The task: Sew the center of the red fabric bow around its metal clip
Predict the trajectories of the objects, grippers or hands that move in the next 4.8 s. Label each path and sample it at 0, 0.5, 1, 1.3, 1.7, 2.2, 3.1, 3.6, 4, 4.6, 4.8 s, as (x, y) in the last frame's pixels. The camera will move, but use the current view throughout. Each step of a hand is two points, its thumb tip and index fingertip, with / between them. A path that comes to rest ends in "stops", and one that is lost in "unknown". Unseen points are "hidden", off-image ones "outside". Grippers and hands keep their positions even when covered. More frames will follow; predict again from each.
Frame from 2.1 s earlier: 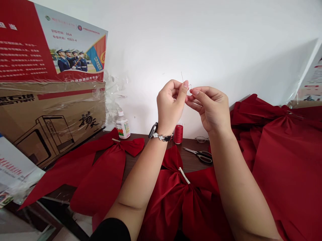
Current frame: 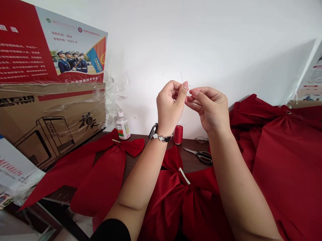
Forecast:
sewing needle: (190, 88) (190, 88) (190, 88) (189, 90) (201, 84) (200, 83) (206, 82) (217, 76) (212, 78) (217, 77) (225, 74)
strand of red thread: (182, 78) (182, 78) (182, 78) (182, 78) (194, 89) (198, 83) (187, 110) (188, 114) (193, 100) (214, 83) (218, 79)
left hand: (192, 80)/(187, 94) (193, 80)/(187, 94) (192, 80)/(187, 94) (191, 81)/(187, 94) (198, 86)/(198, 94) (199, 86)/(203, 85) (190, 77)/(200, 85) (199, 80)/(203, 94) (199, 76)/(204, 96) (218, 75)/(215, 99) (220, 76)/(220, 95)
right hand: (191, 92)/(192, 93) (192, 92)/(192, 93) (192, 92)/(192, 93) (193, 93)/(192, 94) (201, 88)/(201, 90) (201, 86)/(201, 90) (206, 84)/(206, 89) (218, 80)/(217, 85) (214, 83)/(213, 88) (219, 84)/(223, 90) (224, 81)/(229, 90)

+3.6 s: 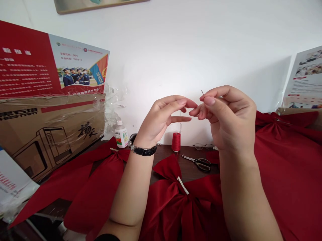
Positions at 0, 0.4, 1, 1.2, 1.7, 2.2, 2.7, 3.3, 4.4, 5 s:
sewing needle: (203, 94) (198, 96) (201, 97) (206, 95) (206, 96) (207, 95) (208, 97) (209, 95) (209, 96) (209, 99)
strand of red thread: (181, 125) (185, 113) (198, 101) (201, 98) (202, 93) (204, 93) (206, 93) (206, 93) (207, 94) (208, 95)
left hand: (188, 96)/(193, 107) (187, 94)/(194, 109) (201, 96)/(201, 114) (202, 97)/(205, 110) (201, 97)/(204, 102) (201, 100)/(206, 104) (201, 101)/(205, 105) (201, 100)/(212, 105) stops
right hand: (203, 97)/(203, 101) (200, 100)/(200, 104) (203, 102)/(206, 107) (206, 100)/(211, 107) (207, 103)/(212, 107) (209, 102)/(211, 107) (214, 103)/(213, 108) (213, 102)/(212, 108) (210, 103)/(215, 106) (210, 102)/(212, 105)

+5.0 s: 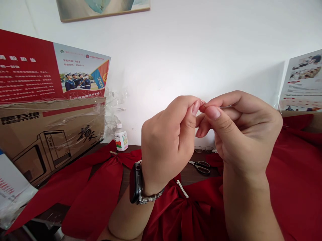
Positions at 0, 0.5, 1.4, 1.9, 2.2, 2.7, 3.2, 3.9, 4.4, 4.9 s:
sewing needle: (204, 105) (206, 104) (214, 109) hidden hidden hidden hidden hidden hidden hidden
strand of red thread: (203, 102) (205, 102) (211, 107) (211, 116) (200, 108) (197, 119) (194, 140) (205, 134) (208, 137) hidden
left hand: (197, 107)/(209, 111) (197, 108)/(214, 111) (205, 117)/(233, 109) (210, 126)/(229, 107) (204, 117)/(223, 94) (197, 126)/(209, 84) (182, 99)/(201, 88) (206, 141)/(206, 143) (200, 139)/(201, 144) unknown
right hand: (205, 108)/(207, 111) (206, 107)/(208, 113) (218, 116)/(219, 113) unknown

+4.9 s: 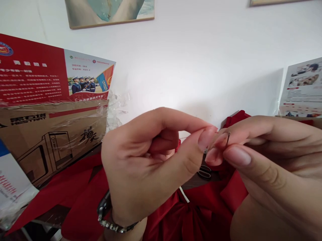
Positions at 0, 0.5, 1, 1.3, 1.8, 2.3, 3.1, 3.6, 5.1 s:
sewing needle: (227, 139) (222, 139) (222, 140) (223, 139) (221, 140) hidden hidden hidden hidden

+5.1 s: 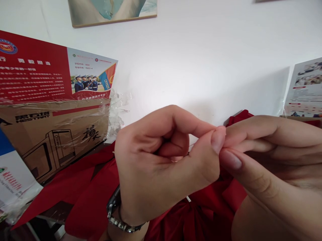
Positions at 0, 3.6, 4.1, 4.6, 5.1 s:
strand of red thread: (193, 144) hidden (211, 144) (210, 143) (219, 117)

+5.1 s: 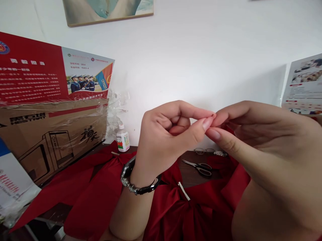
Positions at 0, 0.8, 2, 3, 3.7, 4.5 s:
sewing needle: (213, 118) (182, 134) hidden hidden hidden hidden
strand of red thread: (215, 115) (163, 148) (162, 149) (167, 153) (164, 153) (163, 147)
black-handled scissors: (199, 167) (199, 167) (196, 166) (179, 131) (177, 125) (173, 125)
left hand: (213, 119)/(212, 119) (176, 108)/(176, 110) (177, 110)/(177, 112) (184, 106)/(181, 108) (175, 97)/(174, 103) (172, 97)/(171, 102)
right hand: (206, 130)/(208, 128) (184, 134)/(184, 135) (189, 158)/(191, 158) (177, 121)/(187, 121) (182, 119)/(185, 120) (183, 137)/(175, 139)

